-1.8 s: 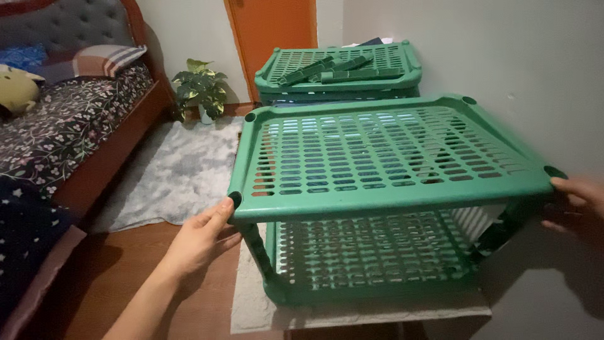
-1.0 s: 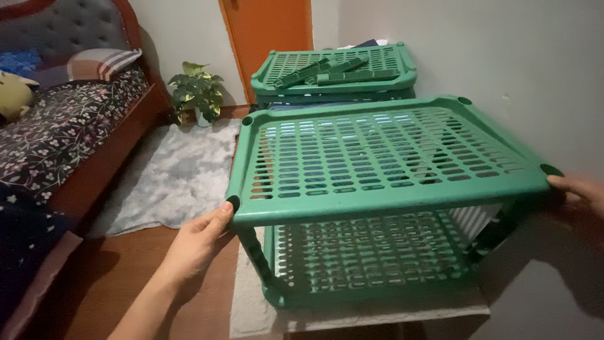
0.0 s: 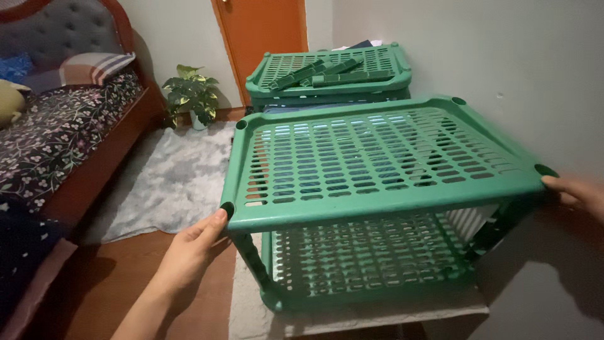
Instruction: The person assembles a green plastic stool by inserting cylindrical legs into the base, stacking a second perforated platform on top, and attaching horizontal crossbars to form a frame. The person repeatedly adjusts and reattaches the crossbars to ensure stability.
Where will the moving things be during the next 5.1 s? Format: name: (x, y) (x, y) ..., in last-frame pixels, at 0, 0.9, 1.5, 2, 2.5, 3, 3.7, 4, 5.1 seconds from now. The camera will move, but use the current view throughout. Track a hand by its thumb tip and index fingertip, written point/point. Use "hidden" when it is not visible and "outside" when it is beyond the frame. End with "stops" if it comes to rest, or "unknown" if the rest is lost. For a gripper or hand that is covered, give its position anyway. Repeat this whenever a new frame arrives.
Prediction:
left hand: (221, 210)/(240, 217) (230, 212)/(246, 223) (226, 213)/(248, 220) (223, 212)/(244, 220) (227, 211)/(248, 222) (225, 207)/(249, 218) (223, 207)/(246, 217) (224, 211)/(246, 221) (236, 229)/(240, 220)
right hand: (534, 178)/(531, 194) (540, 180)/(531, 196) (540, 175)/(529, 190) (546, 183)/(540, 196) (542, 182)/(538, 193) (538, 171)/(533, 182) (534, 178)/(533, 191) (541, 185)/(538, 197) (536, 181)/(529, 190)

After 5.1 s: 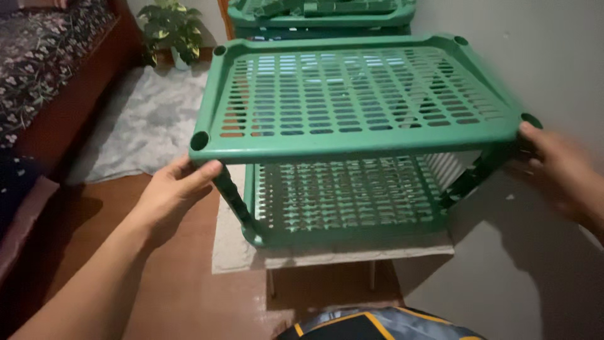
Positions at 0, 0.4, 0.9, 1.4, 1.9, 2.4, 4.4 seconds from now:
green two-tier plastic rack: (351, 146) (348, 145) (347, 133) (340, 143) (337, 139) (336, 138) (345, 76)
left hand: (213, 165)/(218, 158) (231, 179)/(222, 173) (205, 132)/(199, 132) (196, 96)/(193, 107) (194, 51)/(196, 64) (188, 47)/(194, 60) outside
right hand: (522, 125)/(512, 136) (492, 158)/(493, 159) (502, 103)/(504, 98) (474, 80)/(488, 90) (473, 71)/(481, 85) (497, 45)/(471, 60) outside

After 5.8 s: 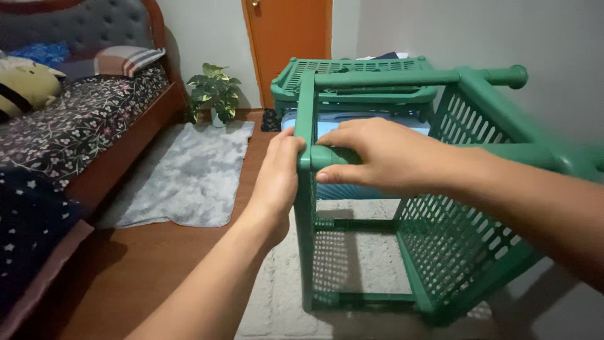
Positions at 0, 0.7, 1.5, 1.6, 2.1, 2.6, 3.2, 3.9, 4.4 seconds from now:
green two-tier plastic rack: (392, 198) (392, 198) (396, 201) (397, 199) (397, 202) (396, 201) (400, 198) (393, 195) (392, 160)
left hand: (295, 142)/(301, 128) (311, 102)/(301, 115) (319, 136)/(308, 137) (318, 137)/(308, 137) (321, 134)/(309, 139) (275, 90)/(321, 104) (323, 116)/(310, 111) (322, 135)/(322, 132) (313, 153)/(306, 127)
right hand: (319, 182)/(318, 150) (380, 185)/(391, 160) (389, 190)/(397, 169) (390, 190)/(399, 170) (390, 198)/(400, 173) (378, 205)/(381, 194) (381, 198)/(381, 188) (496, 119)/(514, 111) (507, 123)/(519, 120)

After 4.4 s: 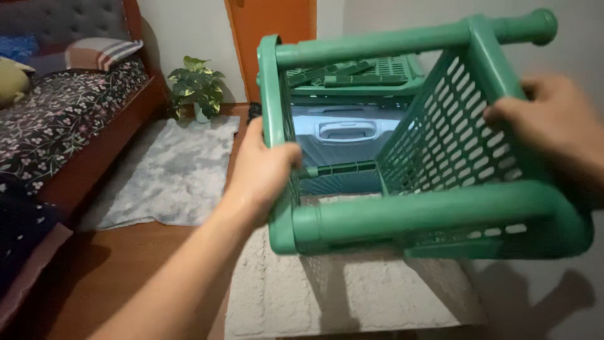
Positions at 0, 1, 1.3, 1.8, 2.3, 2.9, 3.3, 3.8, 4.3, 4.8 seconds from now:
green two-tier plastic rack: (377, 156) (385, 216) (388, 218) (391, 224) (390, 229) (390, 232) (391, 231) (389, 229) (387, 227) (393, 226)
left hand: (296, 154)/(287, 126) (283, 60)/(288, 65) (294, 84)/(266, 74) (293, 95)/(268, 101) (286, 86)/(284, 103) (240, 42)/(281, 90) (235, 43)/(287, 87) (248, 46)/(282, 84) (306, 93)/(318, 109) (304, 99)/(309, 104)
right hand: (491, 114)/(503, 109) (381, 87)/(397, 65) (306, 137)/(326, 103) (336, 144)/(330, 115) (341, 152)/(335, 125) (349, 160)/(335, 132) (352, 163)/(338, 134) (358, 166)/(341, 139) (341, 168)/(342, 130) (457, 103)/(471, 96)

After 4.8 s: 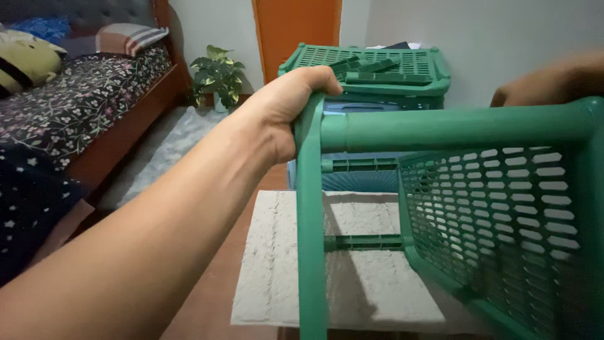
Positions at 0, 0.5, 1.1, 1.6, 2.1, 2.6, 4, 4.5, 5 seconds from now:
green two-tier plastic rack: (408, 222) (396, 231) (389, 240) (371, 269) (371, 263) (367, 212) (376, 146) (370, 159) (371, 166)
left hand: (337, 85)/(340, 91) (323, 54)/(333, 81) (311, 120)/(312, 123) (297, 216)/(288, 224) (291, 232)/(281, 226) (283, 217)/(277, 199) (301, 145)/(285, 115) (300, 172)/(285, 142) (288, 165)/(283, 146)
right hand: (487, 107)/(502, 101) (515, 130)/(511, 111) (475, 164)/(482, 135) (466, 243)/(472, 222) (471, 257)/(470, 250) (458, 155)/(473, 140) (453, 143)/(461, 131) (447, 187)/(453, 172) (454, 193)/(464, 189)

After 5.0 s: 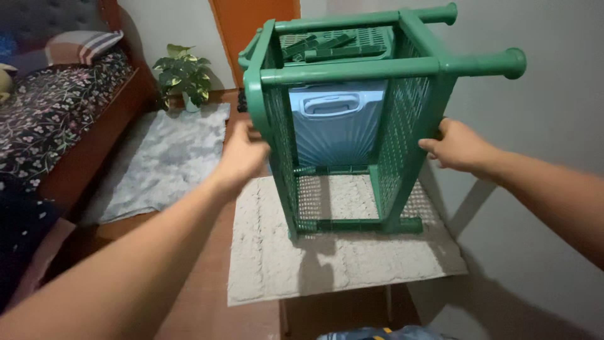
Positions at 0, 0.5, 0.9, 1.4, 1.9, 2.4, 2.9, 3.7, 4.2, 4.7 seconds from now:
green two-tier plastic rack: (344, 132) (347, 129) (346, 131) (352, 140) (354, 142) (355, 138) (354, 142) (355, 141) (361, 140) (360, 144)
left hand: (268, 142)/(260, 125) (282, 60)/(276, 52) (280, 85)/(273, 65) (275, 110)/(269, 81) (265, 87)/(245, 81) (280, 108)/(284, 102) (281, 119)/(281, 100) (247, 74)/(275, 86) (286, 99)/(285, 104) (288, 92)/(284, 88)
right hand: (422, 145)/(430, 141) (413, 93)/(423, 95) (323, 106)/(322, 79) (331, 130)/(319, 104) (328, 132)/(319, 113) (327, 137)/(319, 120) (333, 158)/(332, 138) (337, 167)/(336, 155) (343, 167)/(339, 157) (327, 153)/(338, 142)

